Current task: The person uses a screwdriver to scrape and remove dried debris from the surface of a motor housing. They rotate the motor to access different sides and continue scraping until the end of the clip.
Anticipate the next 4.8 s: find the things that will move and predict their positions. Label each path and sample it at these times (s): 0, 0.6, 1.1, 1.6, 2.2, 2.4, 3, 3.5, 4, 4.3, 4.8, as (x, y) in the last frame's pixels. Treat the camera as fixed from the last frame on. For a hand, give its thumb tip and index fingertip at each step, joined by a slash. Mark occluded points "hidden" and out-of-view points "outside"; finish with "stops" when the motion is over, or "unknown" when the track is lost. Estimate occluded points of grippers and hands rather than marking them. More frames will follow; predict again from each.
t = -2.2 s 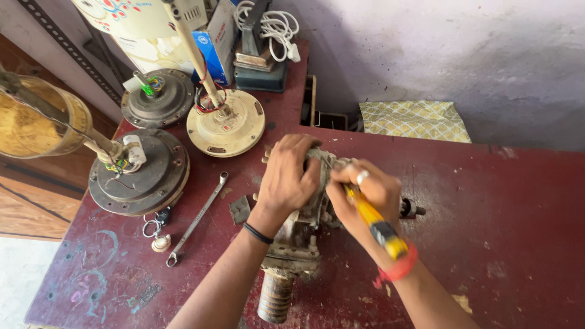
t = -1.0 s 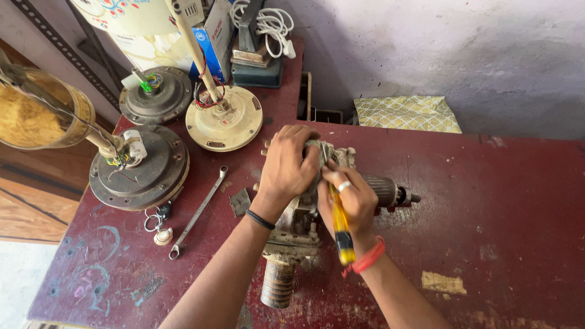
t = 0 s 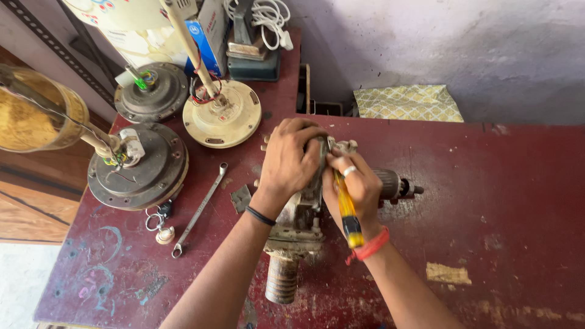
yellow-handled screwdriver: (345, 201) (403, 217) (399, 205) (366, 215) (362, 218) (365, 217) (364, 216) (364, 218) (362, 217) (363, 220) (358, 213)
left hand: (315, 140)/(322, 133) (330, 140)/(326, 137) (327, 136)/(329, 130) (322, 131)/(327, 128) stops
right hand: (330, 171)/(331, 169) (364, 190)/(354, 192) (357, 175)/(361, 164) (340, 174)/(345, 168) (339, 174)/(343, 171) (342, 177)/(346, 173) (340, 173)/(344, 172) (342, 176)/(346, 173) (341, 173)/(344, 172) stops

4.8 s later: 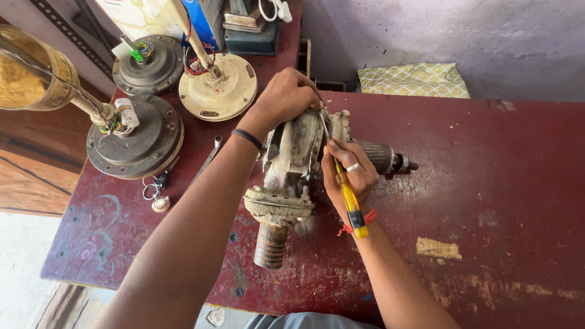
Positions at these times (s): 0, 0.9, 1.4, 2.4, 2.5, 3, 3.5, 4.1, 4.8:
yellow-handled screwdriver: (346, 186) (349, 193) (348, 184) (338, 183) (342, 192) (361, 172) (362, 156) (363, 156) (456, 209)
left hand: (313, 103)/(320, 100) (319, 109)/(322, 101) (317, 99)/(322, 102) (313, 110)/(318, 106) (313, 110)/(316, 106) (315, 112)/(312, 98) (317, 113)/(319, 99) (310, 102)/(318, 96) (297, 98)/(309, 86)
right hand: (327, 147)/(331, 145) (329, 149)/(334, 149) (331, 146)/(334, 145) (324, 146)/(328, 145) (323, 146)/(324, 142) (335, 140)/(337, 144) (335, 126)/(338, 125) (330, 121)/(335, 125) (447, 205)/(441, 199)

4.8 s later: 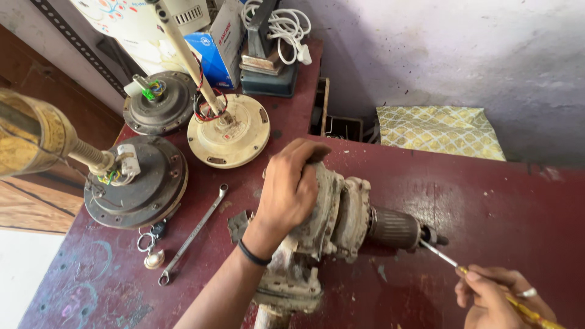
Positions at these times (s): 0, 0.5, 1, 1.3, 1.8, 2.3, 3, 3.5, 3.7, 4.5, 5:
yellow-handled screwdriver: (498, 292) (479, 294) outside (411, 225) (392, 272) (453, 325) (510, 236) (477, 197) (473, 195) (511, 179) (471, 160)
grimy pump motor housing with rotor: (318, 222) (322, 222) (312, 235) (309, 223) (326, 205) (342, 209) (349, 212) stops
left hand: (308, 166)/(324, 150) (317, 171)/(329, 150) (240, 223)/(248, 193) (309, 294)/(266, 248) (266, 233)/(264, 190) (287, 175)/(284, 144) (384, 178)/(363, 155) (372, 165)/(357, 152) (363, 162)/(357, 152) (350, 160)/(356, 152) (348, 161)/(353, 153)
right hand: (486, 286)/(478, 276) (467, 281)/(452, 278) (490, 275)/(472, 270) (369, 239)/(388, 205) (359, 267)/(397, 274) (412, 284)/(400, 285) (429, 219)/(428, 214) (415, 200)/(429, 204) (415, 204)/(425, 208) (425, 196)/(427, 199) (412, 189)/(412, 194)

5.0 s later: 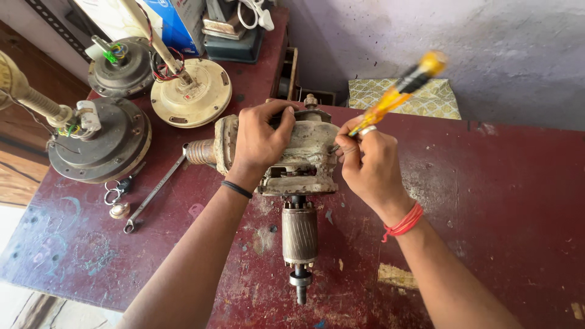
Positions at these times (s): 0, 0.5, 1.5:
yellow-handled screwdriver: (384, 105) (374, 98) (419, 167)
right hand: (340, 132)/(340, 137) (335, 131)/(335, 134) (349, 159)/(345, 161)

